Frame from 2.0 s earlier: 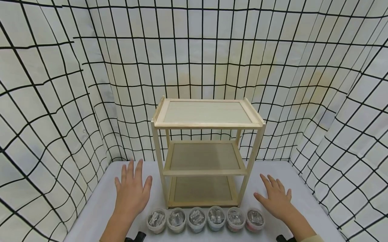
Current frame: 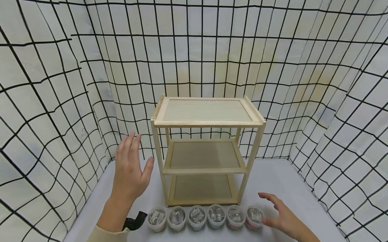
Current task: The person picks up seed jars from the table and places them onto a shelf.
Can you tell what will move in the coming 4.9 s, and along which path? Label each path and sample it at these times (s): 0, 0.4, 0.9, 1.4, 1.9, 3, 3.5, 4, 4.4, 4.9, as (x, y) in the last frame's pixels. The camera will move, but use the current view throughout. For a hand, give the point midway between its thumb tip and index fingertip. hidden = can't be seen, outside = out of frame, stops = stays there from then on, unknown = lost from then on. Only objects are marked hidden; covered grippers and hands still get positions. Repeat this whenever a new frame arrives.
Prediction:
clear plastic seed jar with red label: (255, 217) (255, 217) (255, 217) (255, 217) (255, 217) (256, 216) (259, 213) (260, 210) (262, 207) (264, 200)
left hand: (139, 146) (139, 141) (140, 132) (147, 126) (153, 122) (155, 127) stops
right hand: (251, 204) (249, 207) (248, 212) (247, 214) (246, 214) (247, 213) (249, 210) (251, 205) (253, 203) (255, 197)

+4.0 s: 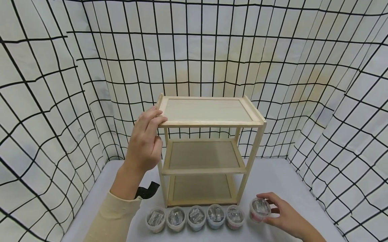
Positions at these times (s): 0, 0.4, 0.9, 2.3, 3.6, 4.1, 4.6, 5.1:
clear plastic seed jar with red label: (259, 210) (261, 207) (263, 200) (265, 184) (267, 172) (266, 166) (264, 160) (264, 149)
right hand: (250, 205) (252, 203) (254, 197) (257, 180) (260, 167) (260, 162) (258, 155) (258, 144)

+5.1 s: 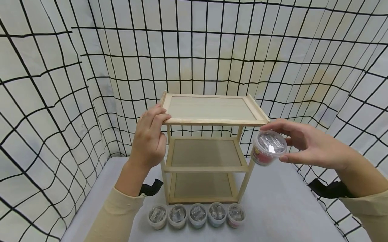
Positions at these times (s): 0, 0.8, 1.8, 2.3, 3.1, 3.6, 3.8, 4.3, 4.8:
clear plastic seed jar with red label: (268, 148) (269, 128) (256, 111) (249, 106) (240, 103) (239, 104) (239, 104) (237, 105) (235, 104)
right hand: (262, 143) (264, 123) (251, 105) (242, 100) (233, 97) (232, 98) (231, 98) stops

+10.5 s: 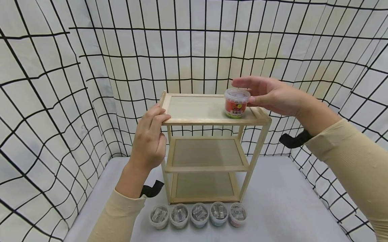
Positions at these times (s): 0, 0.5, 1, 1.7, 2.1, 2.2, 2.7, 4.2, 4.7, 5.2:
right hand: (231, 93) (231, 94) (235, 93) (254, 92) (261, 96) (263, 97) (267, 111) (253, 153) (248, 165) (245, 176)

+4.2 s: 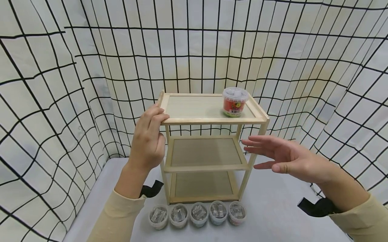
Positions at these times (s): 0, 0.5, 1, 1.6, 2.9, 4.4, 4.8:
right hand: (252, 152) (247, 164) (244, 175) (241, 186) (234, 205) (231, 210) (229, 210)

